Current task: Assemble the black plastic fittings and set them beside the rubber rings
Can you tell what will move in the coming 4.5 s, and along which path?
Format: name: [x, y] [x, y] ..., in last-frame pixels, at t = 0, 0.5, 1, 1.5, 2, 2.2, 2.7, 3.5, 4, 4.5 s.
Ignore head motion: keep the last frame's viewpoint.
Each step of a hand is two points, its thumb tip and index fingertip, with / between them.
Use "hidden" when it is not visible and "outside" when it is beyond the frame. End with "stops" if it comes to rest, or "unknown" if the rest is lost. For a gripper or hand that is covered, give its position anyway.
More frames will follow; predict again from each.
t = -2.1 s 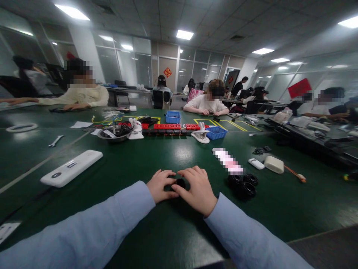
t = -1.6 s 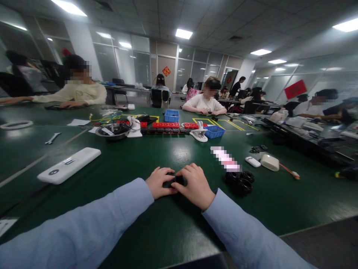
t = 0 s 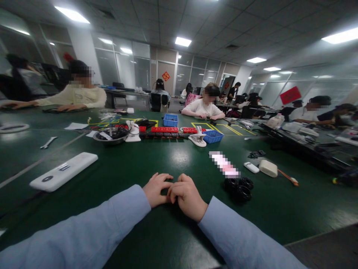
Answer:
black plastic fitting: [167, 192] [174, 187] [173, 181] [173, 180] [173, 183] [172, 184] [168, 186] [176, 183] stops
left hand: [172, 200]/[176, 190] [174, 197]/[175, 186] [169, 188]/[173, 181] [169, 187]/[173, 180] [170, 190]/[174, 181] [171, 192]/[173, 184] [173, 194]/[174, 184] [173, 193]/[174, 183] [172, 192]/[176, 182] [171, 191]/[176, 181]
right hand: [176, 191]/[172, 204] [176, 187]/[172, 177] [170, 182]/[171, 175] [170, 180]/[171, 172] [174, 184]/[168, 177] [176, 186]/[168, 182] [174, 184]/[170, 193] [172, 186]/[175, 173] [174, 184]/[174, 178] [176, 185]/[170, 180]

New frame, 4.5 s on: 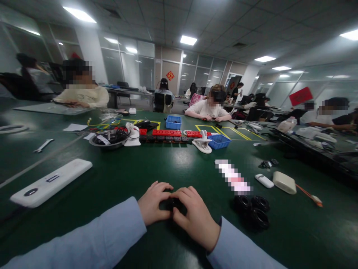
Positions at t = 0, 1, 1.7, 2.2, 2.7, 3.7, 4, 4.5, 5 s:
left hand: [171, 212]/[177, 199] [173, 218]/[177, 201] [173, 215]/[176, 199] [170, 215]/[177, 201] [171, 218]/[177, 204] [173, 221]/[176, 204] [174, 220]/[176, 203] [171, 217]/[177, 203] [170, 217]/[173, 209]
right hand: [177, 208]/[170, 202] [180, 207]/[164, 211] [170, 206]/[171, 191] [173, 210]/[165, 202] [175, 219]/[163, 216] [175, 209]/[173, 196] [172, 214]/[175, 192] [175, 212]/[173, 202] [179, 216]/[168, 211]

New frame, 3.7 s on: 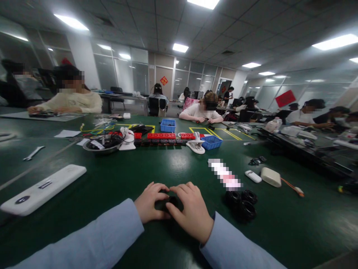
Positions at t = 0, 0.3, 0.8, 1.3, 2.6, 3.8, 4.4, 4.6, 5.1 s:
black plastic fitting: [171, 203] [171, 203] [172, 203] [166, 205] [173, 203] [169, 205] [167, 206] [163, 205] [164, 205]
right hand: [171, 205]/[169, 193] [168, 210]/[171, 190] [171, 209]/[169, 200] [175, 212]/[165, 208] [170, 205]/[170, 188] [170, 208]/[167, 200] [173, 211]/[164, 208] [172, 212]/[164, 215] [170, 209]/[164, 222]

